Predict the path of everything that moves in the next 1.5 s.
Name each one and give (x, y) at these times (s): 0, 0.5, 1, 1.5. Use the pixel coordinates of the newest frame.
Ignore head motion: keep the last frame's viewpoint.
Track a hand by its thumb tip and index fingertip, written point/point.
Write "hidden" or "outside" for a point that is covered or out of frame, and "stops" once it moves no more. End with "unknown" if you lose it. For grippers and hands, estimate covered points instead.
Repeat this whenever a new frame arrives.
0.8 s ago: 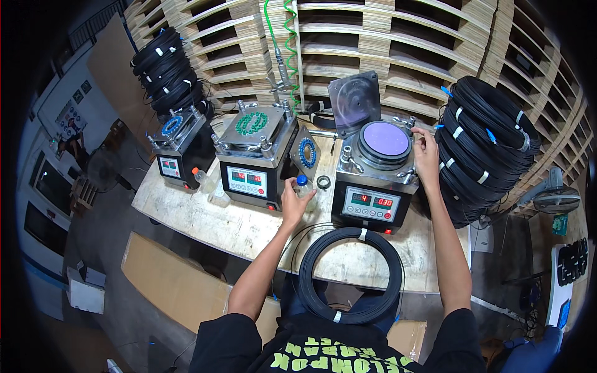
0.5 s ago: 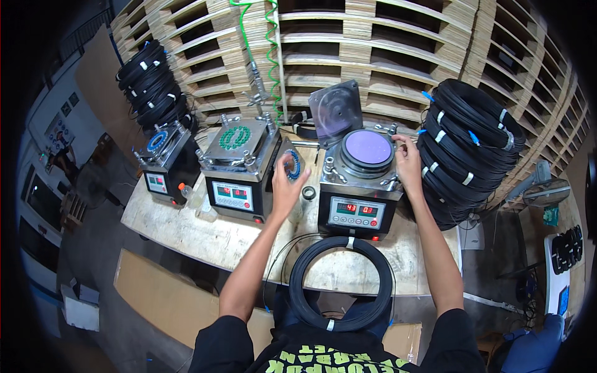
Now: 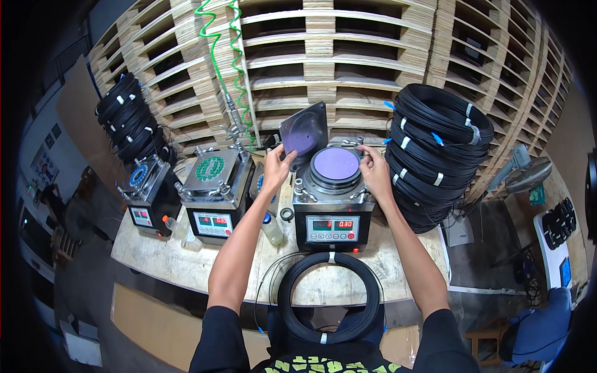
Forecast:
square metal polishing fixture plate with green connectors: (304, 132) (341, 144) (328, 149) (331, 160)
left hand: (295, 153)/(295, 147) (311, 163)/(324, 139) (305, 162)/(295, 145) (307, 168)/(300, 152)
right hand: (363, 161)/(359, 148) (363, 141)/(365, 140) (356, 151)/(355, 144) (358, 164)/(361, 153)

